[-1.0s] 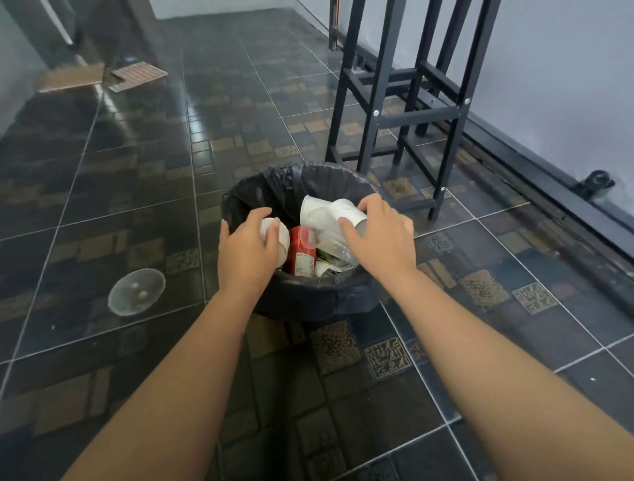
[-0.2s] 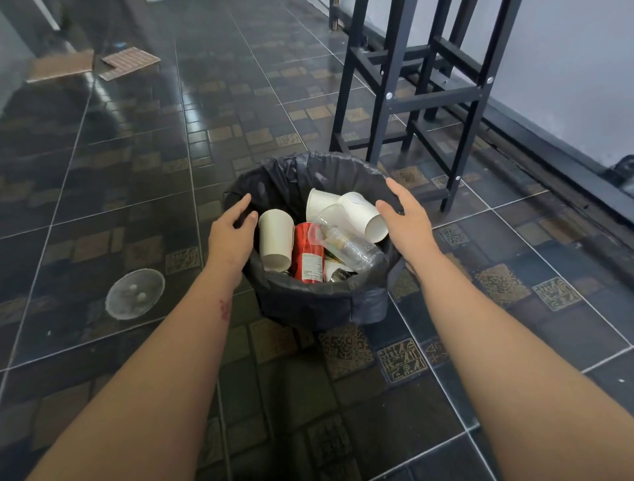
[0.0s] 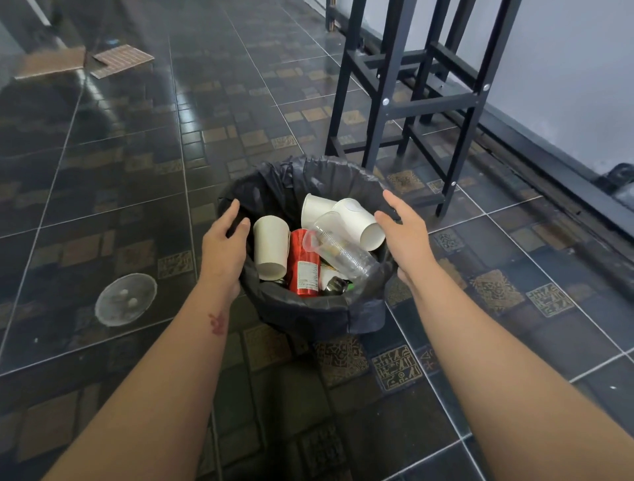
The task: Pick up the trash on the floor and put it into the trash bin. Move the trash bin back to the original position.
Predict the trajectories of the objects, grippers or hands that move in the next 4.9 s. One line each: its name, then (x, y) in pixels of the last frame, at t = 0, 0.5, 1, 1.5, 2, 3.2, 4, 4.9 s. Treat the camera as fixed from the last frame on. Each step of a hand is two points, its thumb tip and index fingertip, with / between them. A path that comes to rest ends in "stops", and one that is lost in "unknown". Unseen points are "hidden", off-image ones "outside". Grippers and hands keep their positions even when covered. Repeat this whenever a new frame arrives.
trash bin with black liner: (308, 248) (398, 155) hidden hidden hidden hidden hidden hidden
white paper cup: (270, 247) (317, 156) hidden hidden hidden hidden hidden hidden
white paper cup: (360, 223) (506, 131) hidden hidden hidden hidden hidden hidden
left hand: (247, 220)/(238, 199) (285, 98)/(267, 61) unknown
right hand: (380, 212)/(385, 188) (558, 117)/(559, 82) unknown

